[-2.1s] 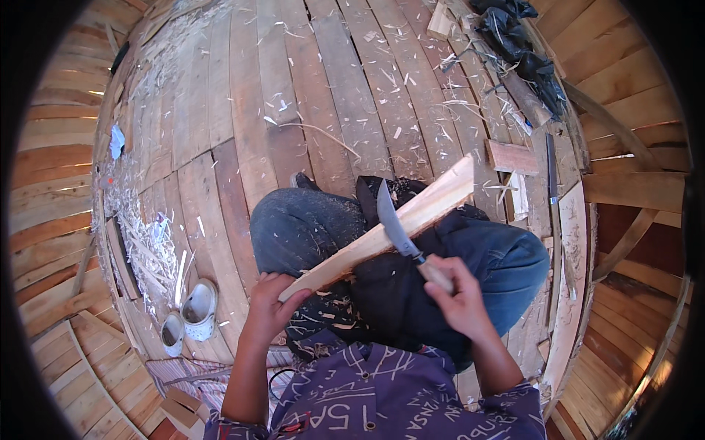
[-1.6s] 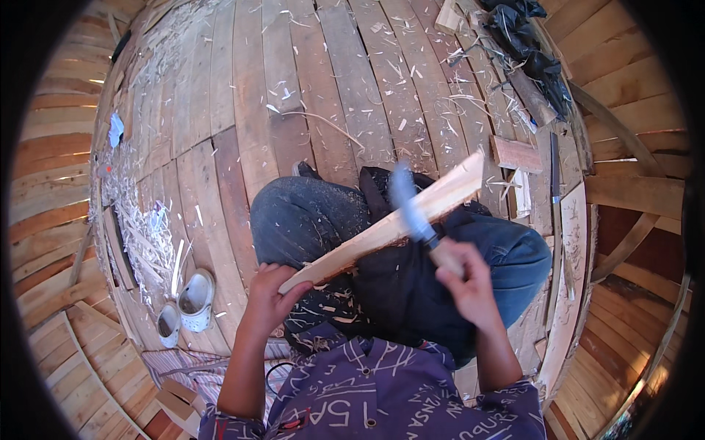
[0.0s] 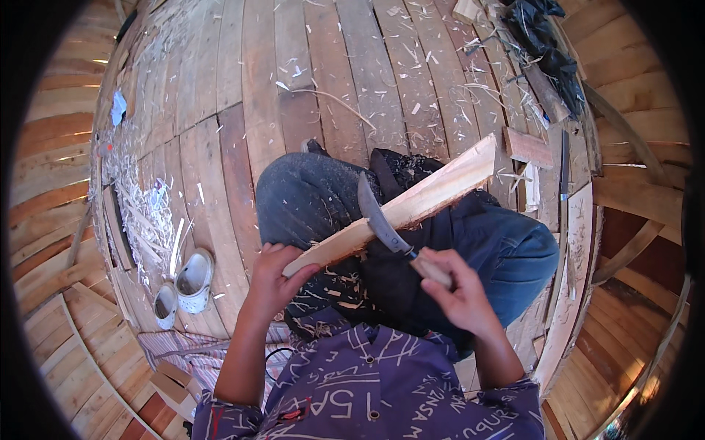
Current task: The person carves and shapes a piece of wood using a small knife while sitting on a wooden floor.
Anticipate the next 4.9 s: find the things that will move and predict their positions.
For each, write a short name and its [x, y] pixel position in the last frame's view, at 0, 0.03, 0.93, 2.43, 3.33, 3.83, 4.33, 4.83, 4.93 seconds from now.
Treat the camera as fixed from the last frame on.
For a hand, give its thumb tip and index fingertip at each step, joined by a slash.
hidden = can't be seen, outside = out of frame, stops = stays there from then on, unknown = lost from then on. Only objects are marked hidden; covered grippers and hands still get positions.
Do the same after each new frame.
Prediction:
curved knife with wooden handle: [403, 249] [411, 241] [403, 252] [471, 210] [426, 222] [452, 212] [409, 238] [494, 196] [463, 209]
right hand: [432, 273]/[436, 246] [435, 270]/[441, 242] [427, 281]/[436, 258] [478, 253]/[491, 228] [435, 253]/[446, 228] [457, 242]/[468, 231] [417, 268]/[430, 253] [484, 229]/[484, 226] [495, 226]/[489, 225]

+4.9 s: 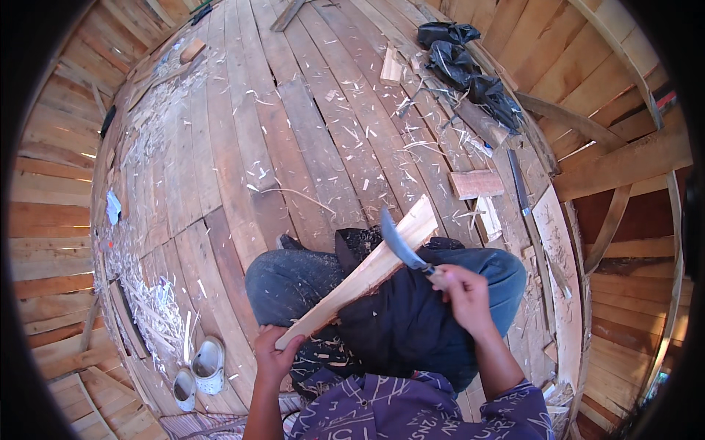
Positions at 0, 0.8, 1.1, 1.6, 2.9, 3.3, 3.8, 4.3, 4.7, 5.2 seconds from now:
curved knife with wooden handle: [418, 263] [432, 244] [453, 233] [445, 246] [428, 253] [421, 259] [454, 234] [423, 263] [453, 239] [426, 259]
right hand: [450, 268]/[445, 269] [436, 272]/[440, 260] [439, 273]/[444, 259] [452, 276]/[458, 263] [445, 276]/[450, 262] [445, 276]/[451, 262] [461, 266]/[467, 249] [446, 285]/[451, 273] [446, 283]/[453, 268] [449, 278]/[457, 265]

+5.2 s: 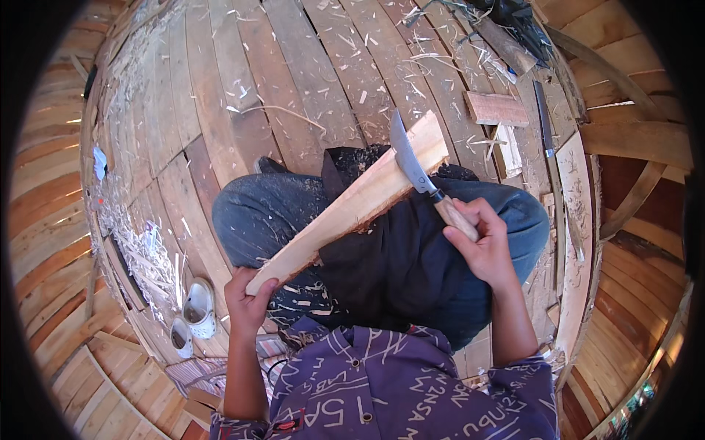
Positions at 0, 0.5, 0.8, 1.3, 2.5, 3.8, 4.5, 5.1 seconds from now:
tapered pale wooden slat: [348, 211] [348, 211] [350, 215] [353, 210] [375, 220] [374, 219] stops
curved knife with wooden handle: [430, 189] [407, 221] [464, 166] [489, 157] [455, 228] [471, 193] [461, 206] [425, 224]
left hand: [276, 281]/[264, 279] [275, 281]/[264, 280] [274, 282]/[262, 278] [275, 282]/[263, 280] [286, 287]/[275, 287] [288, 287]/[278, 283] [291, 286]/[280, 282] [293, 285]/[283, 281]
right hand: [458, 216]/[468, 201] [448, 229]/[458, 212] [451, 223]/[464, 205] [481, 205]/[495, 184] [465, 257]/[472, 225] [442, 252]/[450, 222] [452, 254]/[454, 231] [411, 278]/[415, 252]

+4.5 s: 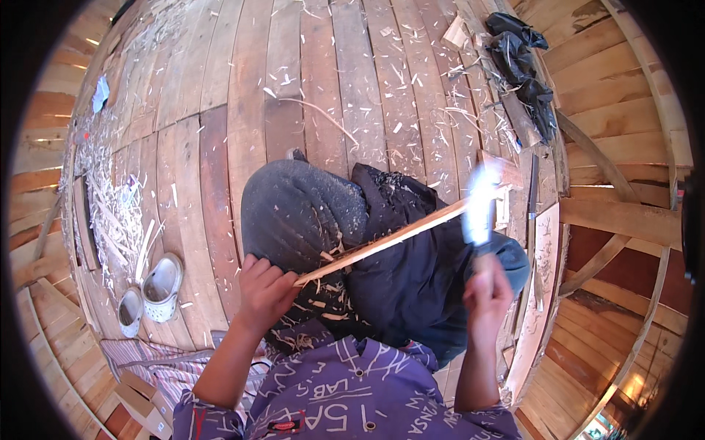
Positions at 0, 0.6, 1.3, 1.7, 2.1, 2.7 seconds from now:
tapered pale wooden slat: [402, 234] [401, 232] [396, 226] [397, 222] [399, 222] [399, 215]
curved knife with wooden handle: [479, 241] [451, 250] [433, 252] [385, 280] [461, 245] [379, 274]
left hand: [298, 283]/[294, 275] [302, 281]/[297, 275] [304, 276]/[297, 274] [305, 275]/[299, 273] [306, 271]/[298, 274] [309, 269]/[300, 272]
right hand: [466, 278]/[467, 261] [430, 293]/[435, 271] [440, 284]/[439, 267] [416, 301]/[414, 279] [440, 284]/[441, 264] [397, 301]/[393, 279]

